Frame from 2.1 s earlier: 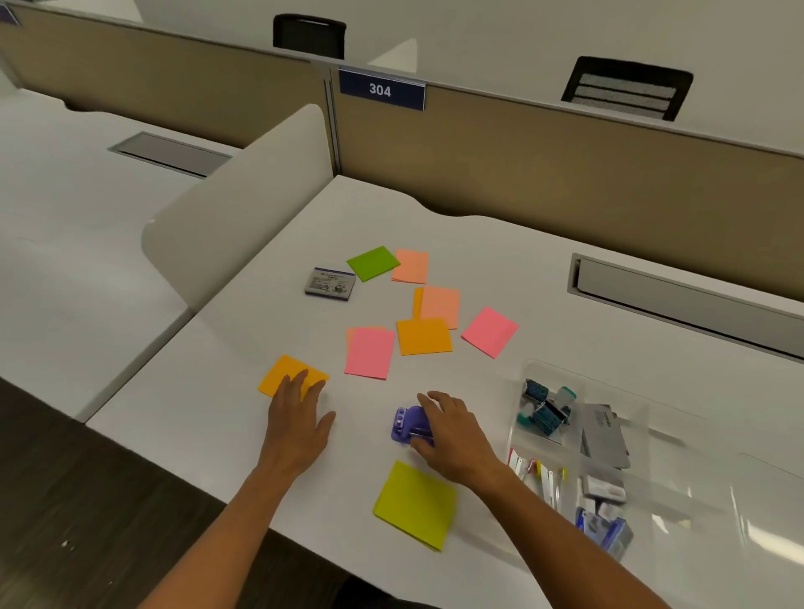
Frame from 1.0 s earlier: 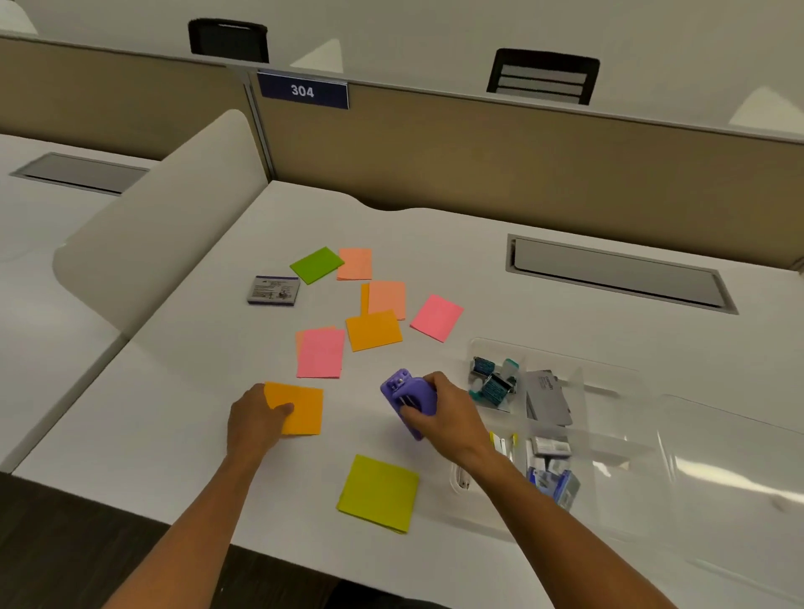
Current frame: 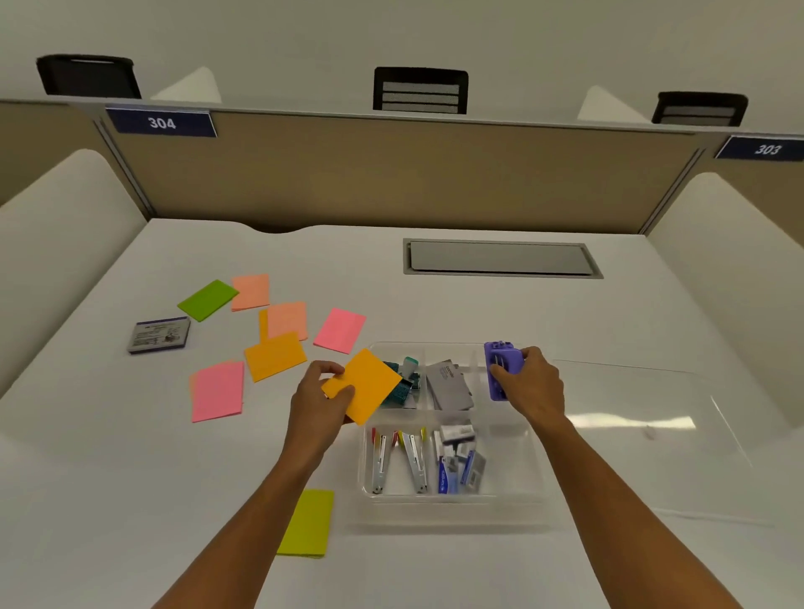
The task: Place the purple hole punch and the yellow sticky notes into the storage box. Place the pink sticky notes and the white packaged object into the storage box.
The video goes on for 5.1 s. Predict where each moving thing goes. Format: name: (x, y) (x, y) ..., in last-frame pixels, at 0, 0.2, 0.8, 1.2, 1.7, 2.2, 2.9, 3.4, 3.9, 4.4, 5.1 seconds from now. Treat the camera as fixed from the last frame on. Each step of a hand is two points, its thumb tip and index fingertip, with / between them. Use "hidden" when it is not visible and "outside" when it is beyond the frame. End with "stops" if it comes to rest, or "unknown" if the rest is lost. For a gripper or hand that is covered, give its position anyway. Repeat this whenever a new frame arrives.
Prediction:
purple hole punch: (504, 368) (502, 375) (495, 386) stops
yellow-orange sticky note pad: (362, 385) (382, 387) (446, 408) (487, 431) (513, 451) stops
left hand: (350, 385)/(343, 370) (371, 388)/(378, 380) (437, 404)/(446, 396) (482, 433)/(485, 418) (532, 464)/(519, 444) (494, 440)/(490, 423) (291, 402)/(287, 382) (182, 405)/(159, 371) (179, 356)/(154, 324) (170, 352)/(165, 321) (183, 337)/(151, 334)
right hand: (492, 368)/(517, 358) (492, 376)/(516, 364) (495, 384)/(510, 377) (513, 356)/(526, 350) (533, 348)/(540, 342) (492, 337)/(495, 327) (326, 349)/(328, 330) (234, 392)/(237, 353) (223, 417)/(209, 357) (230, 416)/(216, 355) (232, 368)/(232, 360)

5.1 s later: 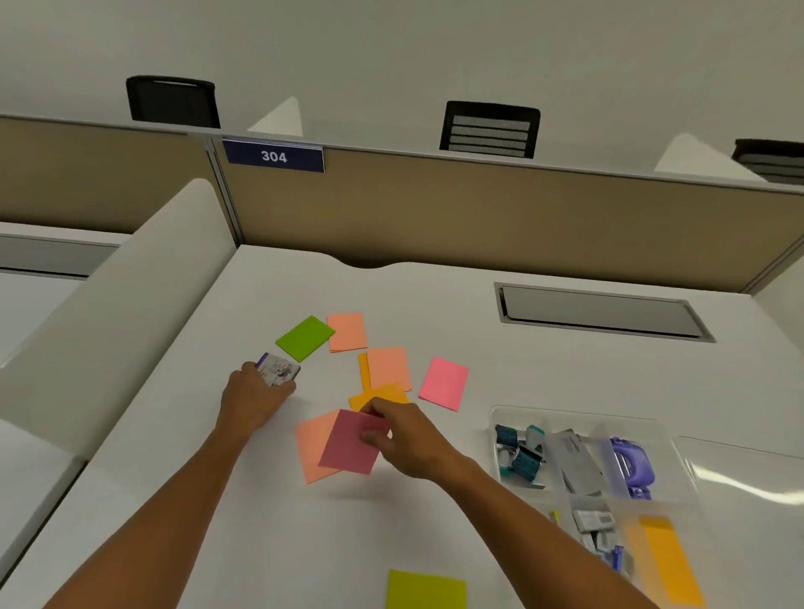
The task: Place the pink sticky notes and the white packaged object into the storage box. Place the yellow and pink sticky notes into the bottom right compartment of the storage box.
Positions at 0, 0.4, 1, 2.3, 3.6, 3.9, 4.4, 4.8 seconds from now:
pink sticky note pad: (354, 442) (417, 455) (528, 498) (697, 545) (672, 566) stops
small white and purple box: (276, 370) (342, 361) (462, 410) (589, 456) stops
peach sticky note pad: (318, 447) (318, 447) (318, 447) (318, 447) (318, 447) (318, 447) (320, 442) (328, 492)
yellow-green sticky note pad: (426, 593) (426, 593) (426, 593) (426, 593) (426, 593) (426, 593) (407, 596) (416, 593)
left hand: (293, 384)/(259, 377) (363, 373)/(332, 365) (465, 411)/(455, 389) (593, 467)/(580, 442) (459, 574)/(416, 511) (405, 551)/(351, 489) (362, 509)/(328, 462) (367, 540)/(338, 518)
right hand: (364, 432)/(361, 422) (428, 445)/(423, 429) (539, 485)/(532, 470) (708, 528)/(683, 500) (502, 572)/(498, 489) outside/(421, 546) outside/(406, 537) outside/(417, 527)

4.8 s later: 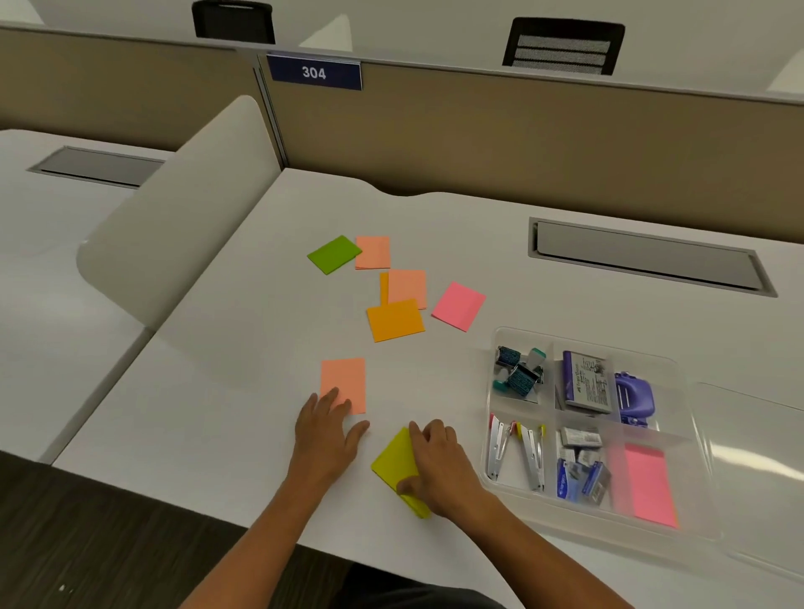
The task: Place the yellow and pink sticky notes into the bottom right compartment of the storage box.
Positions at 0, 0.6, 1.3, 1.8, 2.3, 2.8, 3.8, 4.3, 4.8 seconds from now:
peach sticky note pad: (343, 385) (345, 414) (347, 410) (417, 394) (524, 402) (611, 442) (662, 475) (648, 483) (648, 483)
yellow-green sticky note pad: (404, 470) (408, 451) (435, 419) (555, 404) (677, 448) (656, 480) (702, 520) (702, 520) hidden
left hand: (366, 421)/(346, 403) (365, 436)/(331, 411) (362, 436)/(332, 420) (421, 393)/(405, 393) (518, 394)/(506, 384) (609, 442)/(590, 401) (653, 475)/(650, 428) (621, 437)/(619, 393) (474, 376)/(464, 344)
right hand: (396, 484)/(412, 419) (410, 450)/(415, 419) (445, 404)/(439, 404) (576, 387)/(570, 380) (700, 430)/(700, 424) (677, 459)/(674, 447) (767, 476)/(760, 460) (717, 442)/(728, 417) (548, 407)/(566, 362)

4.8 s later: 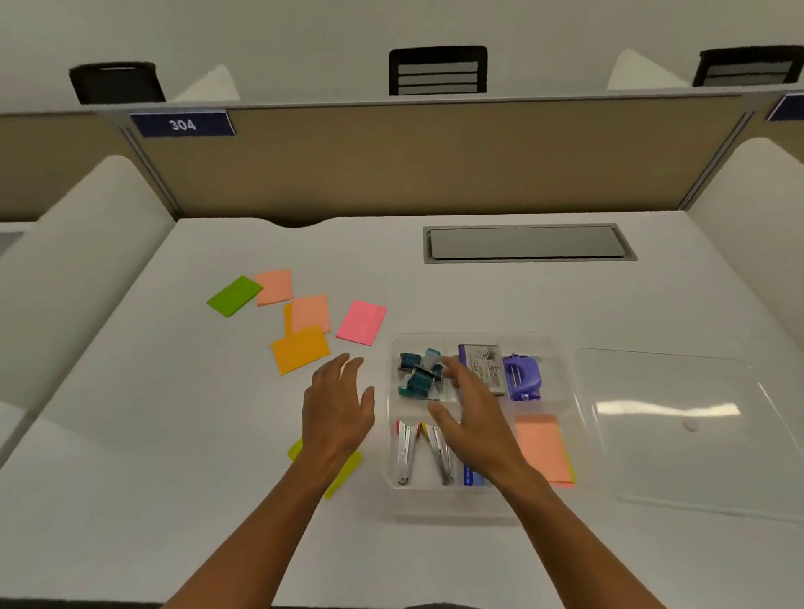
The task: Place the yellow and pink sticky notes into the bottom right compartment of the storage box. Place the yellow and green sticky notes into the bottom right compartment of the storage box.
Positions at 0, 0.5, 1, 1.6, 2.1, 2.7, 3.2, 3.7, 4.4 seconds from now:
yellow-green sticky note pad: (327, 463) (327, 463) (317, 456) (314, 467) (343, 416) (547, 408) (550, 445) (548, 461) hidden
yellow-orange sticky note pad: (300, 349) (300, 349) (304, 345) (279, 366) (294, 361) (418, 378) (495, 395) (527, 422) (541, 451)
left hand: (370, 387)/(357, 358) (298, 376)/(263, 351) (304, 362)/(285, 336) (272, 375)/(264, 368) (291, 376)/(278, 361) (402, 369)/(405, 367) (482, 392)/(482, 377) (521, 425)/(510, 396) (535, 428)/(526, 419)
right hand: (431, 402)/(442, 356) (313, 469)/(310, 414) (336, 478)/(314, 419) (331, 480)/(332, 444) (362, 421)/(362, 405) (571, 418)/(564, 416) (574, 448)/(576, 441) (572, 467)/(560, 447) (585, 441)/(578, 423)

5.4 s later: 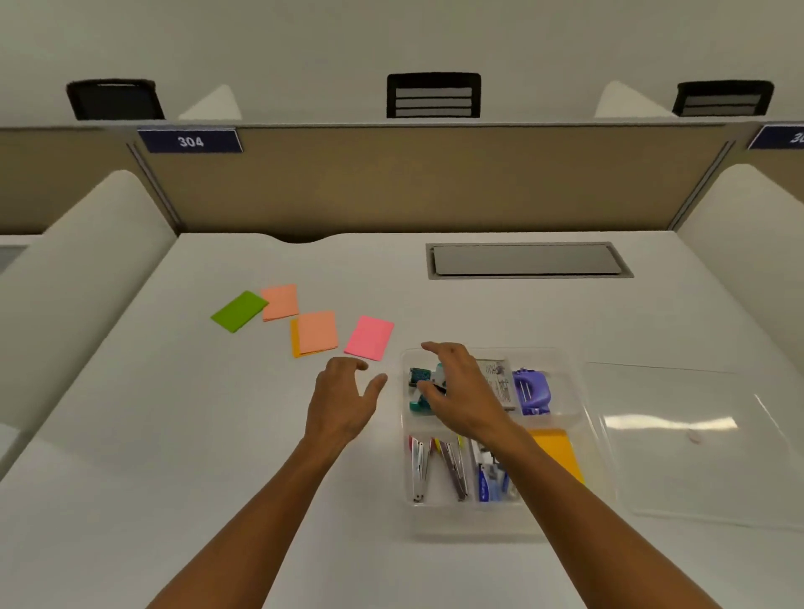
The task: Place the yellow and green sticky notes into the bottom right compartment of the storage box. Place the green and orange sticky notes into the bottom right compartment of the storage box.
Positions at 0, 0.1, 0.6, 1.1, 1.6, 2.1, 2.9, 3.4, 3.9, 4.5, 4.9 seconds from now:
green sticky note pad: (240, 311) (240, 311) (240, 311) (240, 311) (247, 308) (247, 340) (244, 384) (325, 374) (455, 378) (580, 440) (597, 461)
stacked peach and orange sticky notes: (314, 333) (314, 333) (314, 333) (314, 333) (309, 335) (312, 370) (312, 397) (389, 369) (527, 374) (620, 411) (624, 419)
left hand: (384, 373)/(364, 362) (360, 373)/(338, 361) (285, 379)/(250, 351) (268, 332)/(235, 309) (258, 328)/(243, 311) (253, 365)/(244, 350) (245, 389)/(238, 373) (313, 375)/(313, 363) (433, 379)/(435, 375) (543, 426)/(542, 413) (550, 447)/(556, 440)
right hand: (419, 380)/(424, 341) (402, 376)/(406, 337) (321, 376)/(329, 335) (308, 350)/(315, 310) (303, 356)/(307, 307) (294, 396)/(316, 346) (327, 381)/(315, 374) (405, 346)/(394, 336) (546, 355)/(540, 340) (660, 408)/(633, 384) (650, 408)/(630, 386)

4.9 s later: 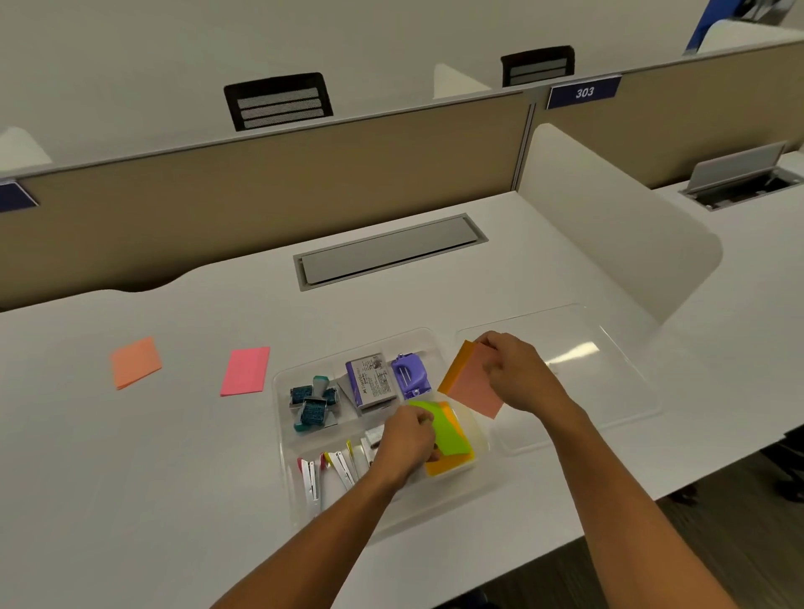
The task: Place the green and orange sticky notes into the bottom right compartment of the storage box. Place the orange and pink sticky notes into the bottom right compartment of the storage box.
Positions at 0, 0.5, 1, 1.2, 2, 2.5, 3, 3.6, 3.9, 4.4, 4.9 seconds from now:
green sticky note pad: (441, 429) (439, 454) (439, 454) (439, 454) hidden hidden hidden hidden hidden hidden hidden
stacked peach and orange sticky notes: (474, 378) (457, 396) (440, 421) stops
peach sticky note pad: (136, 362) (136, 362) (136, 362) (136, 362) (136, 362) (136, 362) (136, 362) (136, 362) (136, 362) (138, 365) (131, 438)
pink sticky note pad: (245, 370) (245, 370) (245, 370) (245, 370) (245, 370) (245, 370) (245, 370) (245, 370) (245, 370) (240, 368) (238, 406)
left hand: (425, 423)/(433, 414) (414, 422)/(419, 405) (385, 405)/(384, 398) (382, 410)/(376, 404) (364, 403)/(359, 394) (294, 384)/(264, 358) (178, 402)/(152, 388) (122, 399)/(96, 384) (137, 377)/(109, 357) (159, 386)/(142, 367) (136, 457)/(131, 453)
right hand: (493, 361)/(476, 345) (463, 378)/(441, 362) (443, 400)/(418, 386) (435, 406)/(416, 384) (406, 420)/(399, 357) (328, 385)/(326, 321) (250, 397)/(238, 337) (200, 394)/(199, 338) (218, 386)/(219, 331) (227, 392)/(237, 348) (235, 433)/(236, 388)

